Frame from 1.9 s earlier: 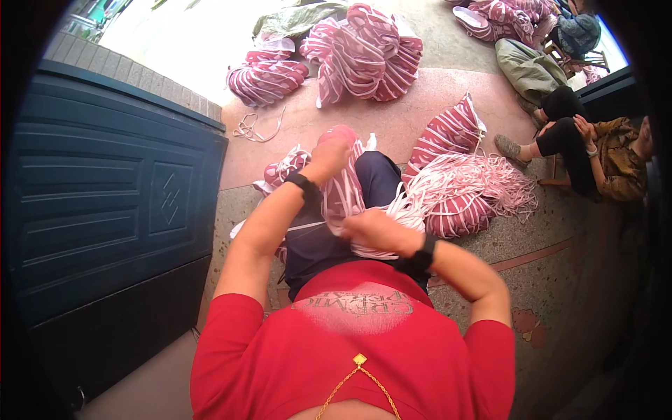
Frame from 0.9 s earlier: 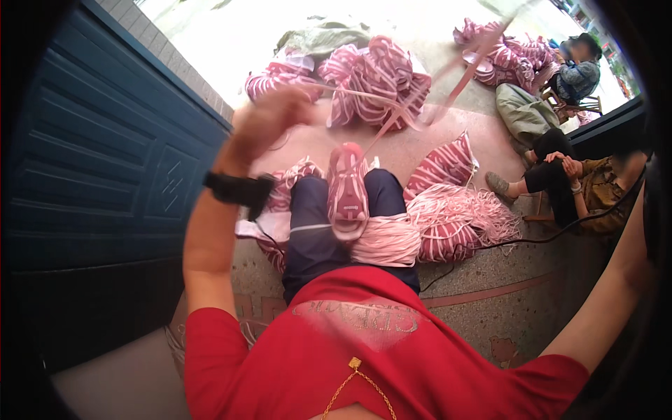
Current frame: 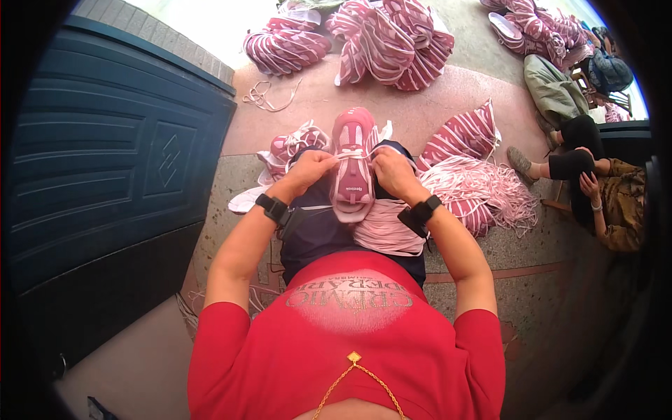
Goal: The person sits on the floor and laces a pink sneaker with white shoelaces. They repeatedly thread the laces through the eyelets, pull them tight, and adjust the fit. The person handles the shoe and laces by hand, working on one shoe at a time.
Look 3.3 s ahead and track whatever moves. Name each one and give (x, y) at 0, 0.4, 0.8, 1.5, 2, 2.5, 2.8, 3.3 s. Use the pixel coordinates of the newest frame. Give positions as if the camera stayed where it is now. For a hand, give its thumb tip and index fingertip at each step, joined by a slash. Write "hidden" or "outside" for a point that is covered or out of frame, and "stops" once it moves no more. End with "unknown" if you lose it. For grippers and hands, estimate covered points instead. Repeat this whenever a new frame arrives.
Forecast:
pale pink-white shoelace: (353, 155) (350, 154) (351, 154) (353, 155) (354, 156) (368, 157) (358, 154) (362, 155)
left hand: (334, 159)/(337, 164) (330, 164)/(331, 166) (333, 155)/(330, 158) (337, 170)/(333, 158) (335, 169)/(337, 161) (362, 159)/(357, 154) (354, 146)/(348, 144) (334, 147)/(334, 146)
right hand: (374, 164)/(377, 165) (369, 160)/(369, 157) (370, 157)/(375, 155) (368, 169)/(374, 163) (372, 165)/(370, 159) (371, 163)/(372, 158) (367, 165)/(365, 162) (534, 120)/(526, 110)

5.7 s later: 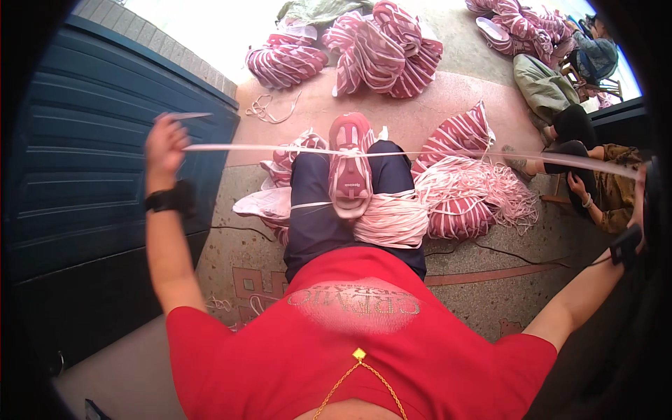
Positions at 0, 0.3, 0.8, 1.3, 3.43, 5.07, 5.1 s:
left hand: (169, 115)/(168, 125) (120, 183)/(125, 185) (333, 167)/(334, 171) (328, 163)/(326, 165) (331, 146)/(332, 137) (148, 137)/(149, 145) (132, 148)/(134, 155)

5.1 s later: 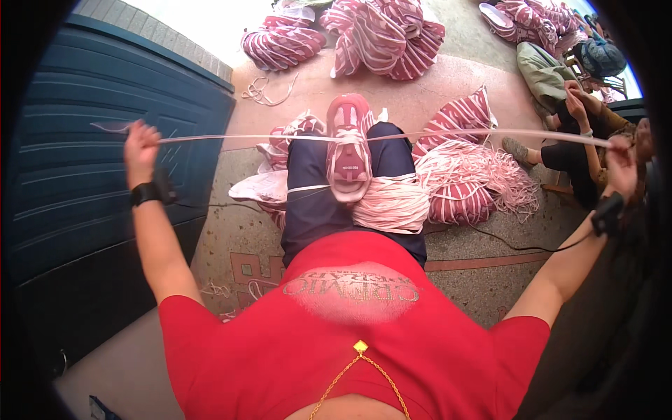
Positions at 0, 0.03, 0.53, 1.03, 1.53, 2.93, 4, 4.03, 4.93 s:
left hand: (140, 123)/(140, 131) (123, 136)/(125, 142) (313, 134)/(318, 139) (319, 149)/(318, 154) (327, 145)/(321, 148) (338, 135)/(342, 134) (341, 152)/(343, 149) (341, 152)/(344, 147) (347, 158)/(343, 155)
right hand: (626, 144)/(627, 148) (616, 146)/(617, 151) (374, 153)/(373, 155) (362, 147)/(365, 144) (364, 146)/(369, 145) (362, 153)/(361, 151) (362, 140)/(364, 134) (359, 149)/(362, 140) (369, 140)/(369, 146)

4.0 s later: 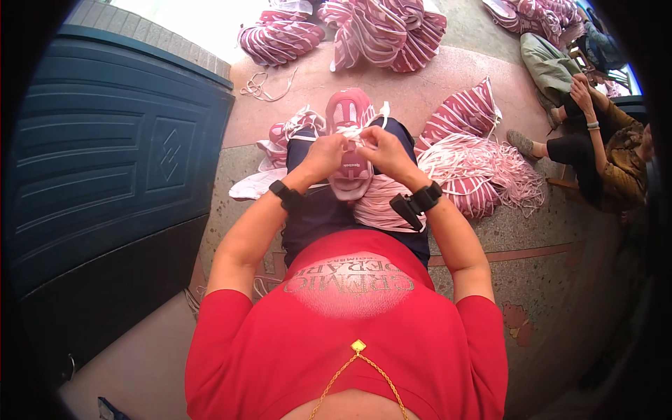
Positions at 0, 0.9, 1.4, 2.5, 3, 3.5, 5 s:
pale pink-white shoelace: (352, 133) (353, 134) (347, 134) (334, 144) (341, 137) (339, 146) (345, 141)
left hand: (343, 148)/(345, 143) (349, 154)/(345, 151) (350, 167)/(341, 166) (273, 150)/(272, 148) (226, 138)/(231, 134) (133, 188)/(134, 192) (348, 126)/(346, 122)
right hand: (361, 145)/(364, 136) (372, 136)/(372, 141) (361, 147)/(362, 147) (353, 138)/(349, 134) (385, 117)/(385, 115) (375, 141)/(372, 136) (348, 162)/(346, 155)

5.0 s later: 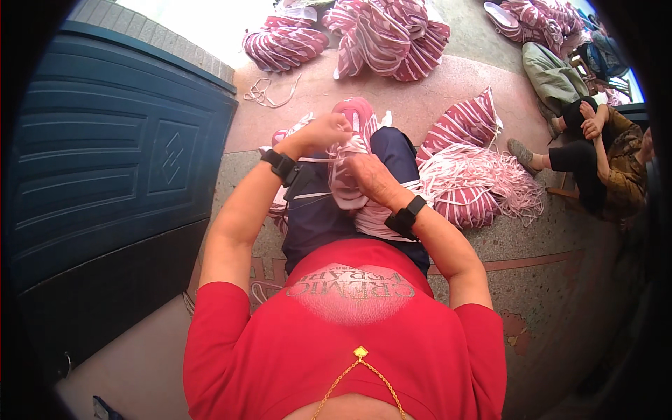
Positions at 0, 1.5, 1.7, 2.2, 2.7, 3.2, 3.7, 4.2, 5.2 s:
left hand: (351, 135)/(349, 132) (322, 162)/(323, 165) (326, 159)/(323, 158) (339, 159)/(332, 158) (333, 169)/(329, 160) (333, 161)/(332, 153) (344, 154)/(344, 149) (332, 158)/(329, 157) (332, 157)/(328, 157)
right hand: (351, 171)/(349, 164) (391, 144)/(387, 146) (381, 148)/(383, 149) (436, 165)/(428, 158) (371, 158)/(373, 159) (375, 169)/(376, 166) (373, 155)/(372, 150) (405, 133)/(403, 133) (414, 159)/(415, 151)

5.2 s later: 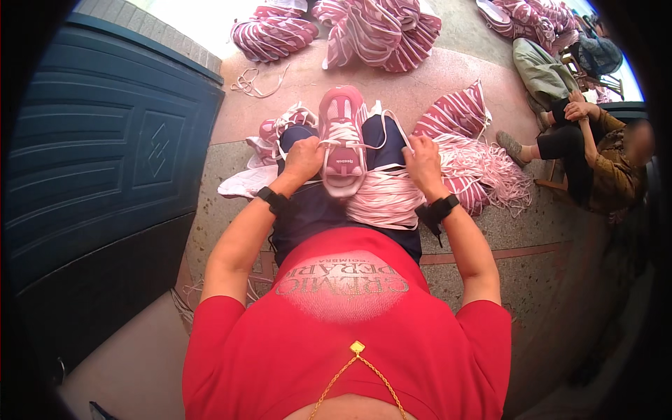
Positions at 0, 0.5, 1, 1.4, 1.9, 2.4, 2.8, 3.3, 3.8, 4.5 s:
pale pink-white shoelace: (343, 135) (345, 136) (344, 134) (344, 135) (345, 137) (344, 136) (348, 137) (359, 140) (359, 146) (344, 135)
left hand: (324, 145)/(320, 145) (325, 144)/(322, 145) (332, 151)/(323, 151) (330, 150)/(323, 151) (331, 151)/(322, 145) (318, 134)/(321, 128) (323, 135)/(327, 133) (357, 144)/(358, 138) (362, 146)/(354, 144) (324, 143)/(327, 133)
right hand: (406, 148)/(408, 140) (376, 168)/(375, 169) (369, 148)/(367, 146) (364, 148)/(368, 147) (369, 148)/(367, 144) (362, 146)/(360, 143) (593, 96)/(585, 118) (368, 155)/(378, 159) (364, 161)/(373, 168) (344, 168)/(348, 166)

